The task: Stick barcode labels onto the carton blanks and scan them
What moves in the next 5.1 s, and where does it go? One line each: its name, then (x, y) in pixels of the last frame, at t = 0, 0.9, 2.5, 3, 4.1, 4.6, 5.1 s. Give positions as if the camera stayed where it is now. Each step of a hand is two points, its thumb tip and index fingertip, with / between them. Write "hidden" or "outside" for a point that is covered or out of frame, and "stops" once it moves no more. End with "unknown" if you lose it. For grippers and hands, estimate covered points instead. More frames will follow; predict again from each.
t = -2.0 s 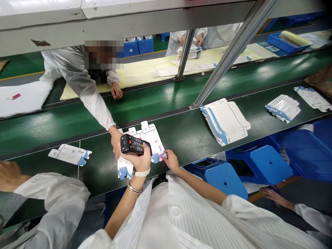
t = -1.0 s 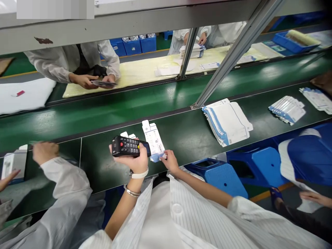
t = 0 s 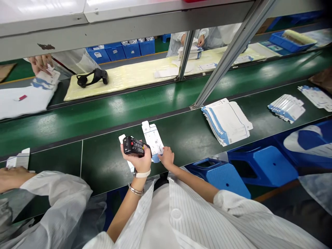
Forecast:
black handheld barcode scanner: (135, 147) (120, 153) (126, 150) (120, 155) hidden hidden hidden
small white and blue carton blank: (154, 142) (131, 148) hidden hidden hidden hidden hidden
small white and blue carton blank: hidden hidden hidden (154, 143) (136, 144) hidden hidden
small white and blue carton blank: hidden hidden hidden hidden hidden (155, 140) (148, 145)
left hand: (147, 146)/(122, 145) (132, 151)/(103, 151) (137, 148)/(111, 147) (133, 151)/(102, 152) unknown
right hand: (159, 155)/(163, 149) (143, 158)/(146, 157) (168, 159)/(168, 157) (155, 161)/(158, 158) (149, 163)/(153, 161) (164, 158)/(164, 153) (157, 160)/(156, 159)

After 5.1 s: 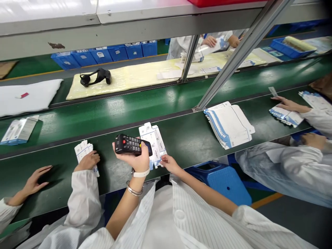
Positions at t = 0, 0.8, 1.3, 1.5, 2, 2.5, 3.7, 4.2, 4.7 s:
black handheld barcode scanner: hidden (138, 142) (130, 147) (124, 150) (140, 141) (137, 143) (141, 138) (68, 169) (71, 198)
small white and blue carton blank: hidden hidden (156, 143) (147, 147) (118, 162) (118, 162) (118, 162) hidden hidden
right hand: (159, 162)/(158, 160) (166, 156)/(165, 153) (168, 154)/(170, 155) (160, 156)/(162, 157) (163, 159)/(166, 152) (165, 157)/(165, 156) (161, 163)/(161, 154) unknown

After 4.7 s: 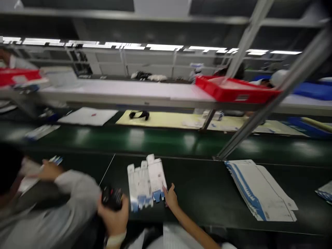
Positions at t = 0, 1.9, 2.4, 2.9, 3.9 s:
black handheld barcode scanner: (112, 198) (205, 197) (211, 198) (216, 199) (208, 197)
left hand: (127, 196)/(105, 192) (212, 201)/(205, 188) unknown
right hand: (167, 184)/(172, 183) outside outside outside outside

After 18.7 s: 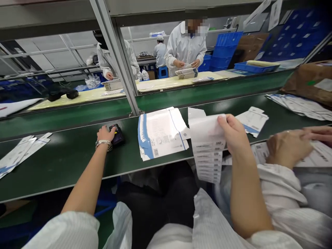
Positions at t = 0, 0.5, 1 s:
black handheld barcode scanner: (115, 134) (110, 145) (110, 145)
white barcode label strip: (207, 142) (206, 162) (169, 248)
left hand: (115, 128)/(109, 127) (193, 177)/(160, 145) (120, 213)/(123, 168)
right hand: (218, 117)/(218, 122) (229, 94)/(218, 110) unknown

